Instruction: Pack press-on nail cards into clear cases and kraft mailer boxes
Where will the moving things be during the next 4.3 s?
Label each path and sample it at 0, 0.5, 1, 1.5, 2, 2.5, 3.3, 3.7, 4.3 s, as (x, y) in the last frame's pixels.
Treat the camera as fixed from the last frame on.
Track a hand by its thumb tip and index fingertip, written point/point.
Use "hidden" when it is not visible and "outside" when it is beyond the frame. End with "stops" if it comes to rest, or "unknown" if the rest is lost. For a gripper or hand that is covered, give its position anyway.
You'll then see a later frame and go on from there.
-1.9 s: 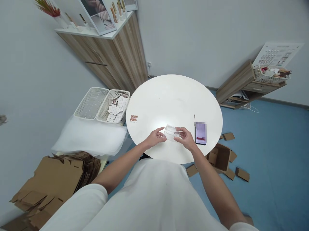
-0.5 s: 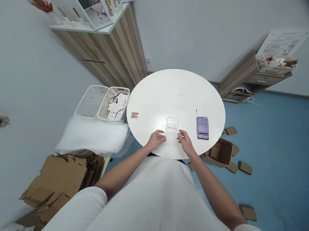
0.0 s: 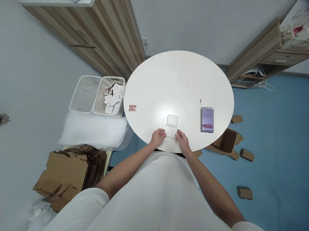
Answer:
clear hinged plastic case: (171, 127) (172, 125) (173, 118) stops
card of reddish press-on nails: (132, 108) (132, 108) (132, 108) (132, 108) (132, 108) (132, 108) (133, 110) (133, 110) (154, 117)
left hand: (166, 135)/(165, 132) (168, 137)/(164, 130) (169, 129)/(167, 125) (169, 130)/(167, 125) (164, 132)/(164, 127) (130, 118)/(130, 111) (129, 114)/(131, 106) (130, 116)/(131, 106) (150, 123)/(151, 112)
right hand: (176, 134)/(177, 129) (176, 136)/(179, 132) (177, 130)/(178, 125) (177, 130)/(178, 126) (179, 130)/(183, 128) (141, 119)/(146, 114) (137, 114)/(138, 106) (137, 114)/(138, 107) (158, 123)/(158, 112)

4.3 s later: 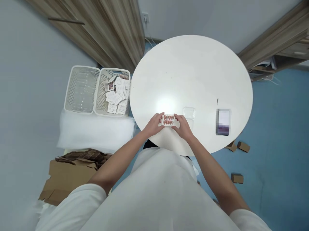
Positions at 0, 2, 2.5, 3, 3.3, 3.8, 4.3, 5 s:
clear hinged plastic case: (189, 117) (189, 117) (191, 127) (199, 133) (200, 134) (197, 135) (198, 134) (176, 126)
card of reddish press-on nails: (168, 120) (187, 124) (190, 133) (197, 139) (198, 138) (197, 135) (197, 134) (176, 127)
left hand: (164, 126)/(165, 114) (184, 128)/(180, 122) (187, 130)/(183, 128) (192, 137)/(189, 132) (192, 135)/(188, 131) (190, 133)/(187, 130) (194, 139)/(188, 134) (173, 133)/(169, 125)
right hand: (173, 126)/(173, 114) (191, 131)/(193, 119) (194, 138)/(195, 126) (207, 131)/(203, 124) (209, 133)/(206, 127) (205, 138)/(202, 130) (203, 137)/(203, 130) (181, 130)/(182, 124)

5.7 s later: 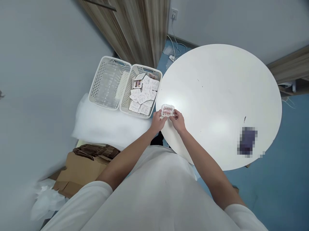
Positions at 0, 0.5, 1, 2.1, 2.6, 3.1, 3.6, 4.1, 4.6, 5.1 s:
left hand: (167, 117)/(162, 110) (165, 115)/(160, 105) (166, 117)/(160, 106) (154, 154)/(151, 148) (135, 175)/(134, 166) (126, 150)/(122, 141) (121, 126)/(122, 125) (122, 125)/(123, 127) (121, 127)/(123, 129) (117, 128)/(119, 128)
right hand: (170, 117)/(174, 109) (170, 112)/(171, 105) (168, 114)/(174, 105) (166, 156)/(163, 144) (143, 161)/(141, 152) (133, 142)/(134, 135) (127, 129)/(125, 119) (128, 134)/(122, 127) (128, 138)/(120, 133) (125, 127)/(121, 126)

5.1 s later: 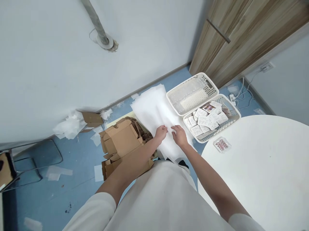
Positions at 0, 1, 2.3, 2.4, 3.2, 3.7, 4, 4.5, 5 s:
clear hinged plastic case: (222, 145) (222, 145) (222, 145) (222, 145) (222, 145) (222, 145) (222, 145) (222, 145) (225, 153)
card of reddish press-on nails: (222, 145) (222, 145) (222, 145) (222, 145) (222, 145) (222, 145) (222, 145) (223, 150) (224, 154)
white foam wrap sheet: (160, 117) (207, 172) (225, 183) (228, 184) (236, 181) (233, 179) (238, 182) (232, 185) (232, 185)
right hand: (174, 133)/(171, 128) (228, 222)/(223, 210) (225, 222)/(236, 213) (222, 219)/(230, 209) (226, 219)/(232, 209) (226, 220)/(235, 212) (226, 215)/(232, 205) (222, 170)/(226, 162) (224, 168)/(228, 159)

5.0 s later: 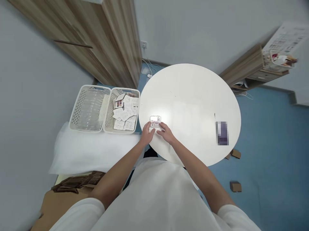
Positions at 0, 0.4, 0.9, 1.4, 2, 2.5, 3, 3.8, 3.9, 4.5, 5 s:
clear hinged plastic case: (155, 121) (185, 138) (186, 147) (186, 149) (183, 148) (185, 150) (186, 156) hidden hidden hidden hidden
card of reddish press-on nails: (155, 123) (186, 139) (188, 150) (187, 151) hidden hidden hidden hidden hidden hidden hidden
left hand: (155, 129)/(152, 122) (180, 146)/(180, 138) (183, 157)/(183, 148) (181, 156)/(183, 148) (178, 157)/(184, 151) (181, 155)/(184, 150) (183, 160)/(183, 155) (181, 151)/(183, 143) (184, 156)/(186, 147) (182, 157)/(186, 147) (181, 157)/(184, 147)
right hand: (158, 132)/(159, 123) (189, 149)/(186, 142) (193, 158)/(188, 151) (190, 159)/(188, 151) (188, 154)/(184, 151) (187, 160)/(186, 152) (194, 161)/(190, 156) (190, 148)/(188, 147) (190, 147)/(188, 147) (187, 157)/(187, 149) (187, 157)/(185, 148)

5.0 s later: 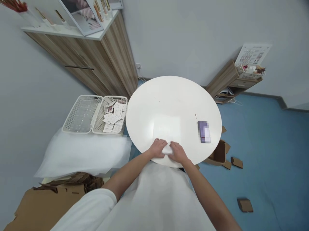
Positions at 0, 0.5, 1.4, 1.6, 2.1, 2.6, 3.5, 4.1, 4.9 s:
left hand: (164, 157)/(167, 148) (167, 148)/(168, 145) (163, 139)/(165, 131) (168, 142)/(170, 134) (168, 142)/(167, 132) (168, 145)/(171, 137) (160, 144)/(153, 137) (159, 148)/(158, 149) (160, 152)/(162, 145)
right hand: (170, 157)/(169, 148) (171, 148)/(170, 143) (175, 137)/(174, 137) (175, 136)/(174, 135) (174, 137)/(176, 135) (177, 138)/(179, 139) (172, 142)/(173, 136) (167, 150)/(168, 143) (167, 148)/(166, 144)

